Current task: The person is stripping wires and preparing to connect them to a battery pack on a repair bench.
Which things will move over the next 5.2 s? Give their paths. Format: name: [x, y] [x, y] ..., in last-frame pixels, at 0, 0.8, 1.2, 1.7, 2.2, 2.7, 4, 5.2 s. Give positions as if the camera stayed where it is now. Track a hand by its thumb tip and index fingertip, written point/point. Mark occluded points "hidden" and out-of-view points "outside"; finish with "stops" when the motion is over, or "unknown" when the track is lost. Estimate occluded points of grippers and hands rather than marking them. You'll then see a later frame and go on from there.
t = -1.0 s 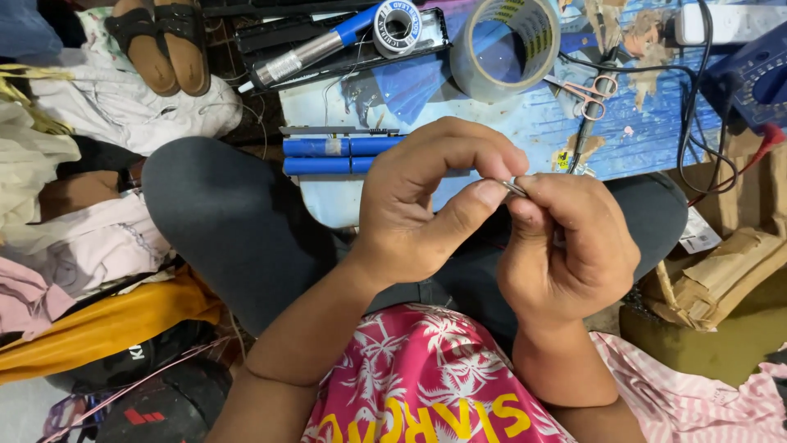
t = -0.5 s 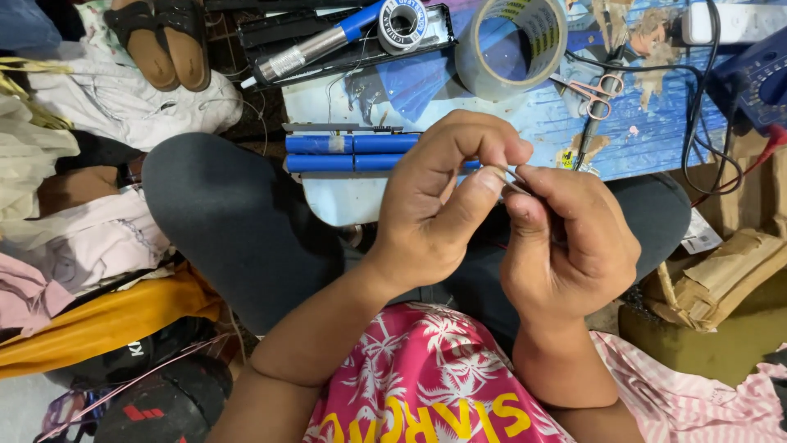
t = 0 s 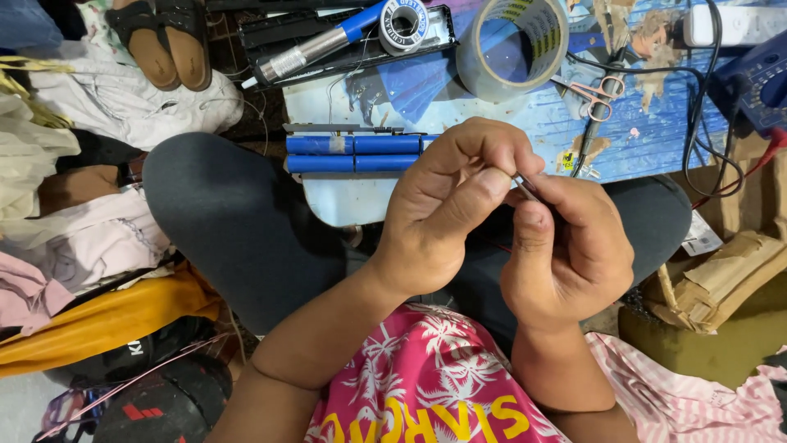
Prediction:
small pink metal tweezers: [526, 190] [524, 188] [521, 185] [524, 184] [533, 188] [531, 195] [489, 182] [494, 197]
left hand: [494, 177]/[509, 171] [501, 177]/[514, 175] [495, 172]/[506, 169] [496, 172]/[506, 170] [508, 177]/[517, 175] [515, 187]/[531, 177] [470, 173]/[484, 145] [480, 173]/[494, 166]
right hand: [533, 203]/[537, 183] [533, 200]/[532, 186] [528, 195]/[525, 184] [532, 196]/[533, 180] [541, 201]/[538, 187] [537, 209]/[535, 191] [506, 198]/[492, 179] [509, 208]/[486, 191]

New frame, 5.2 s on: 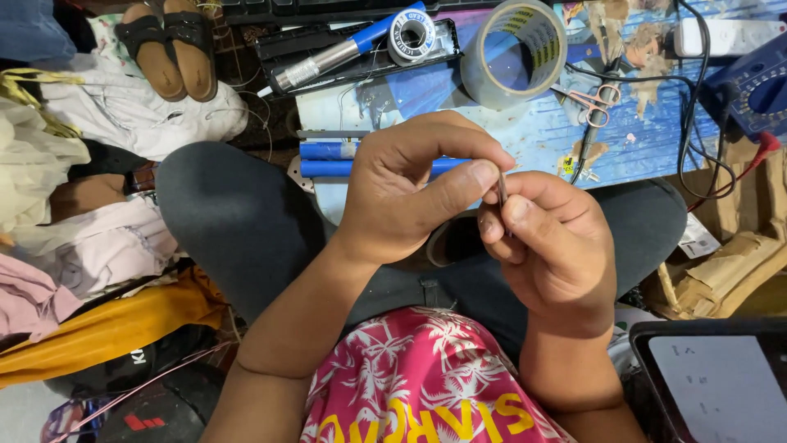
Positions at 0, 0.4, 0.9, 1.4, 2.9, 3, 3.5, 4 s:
small pink metal tweezers: [503, 193] [501, 192] [492, 190] [505, 197] [479, 214] [478, 216] [468, 208] [453, 209]
left hand: [491, 169]/[504, 163] [486, 171]/[500, 166] [477, 169]/[491, 171] [493, 173]/[509, 172] [416, 199]/[420, 205] [409, 210]/[414, 219] [389, 196]/[393, 194] [384, 205]/[391, 202]
right hand: [516, 205]/[494, 190] [515, 208]/[492, 194] [506, 210]/[493, 192] [518, 211]/[499, 195] [489, 229]/[477, 211] [484, 233]/[474, 212] [469, 217]/[464, 201] [455, 221]/[449, 205]

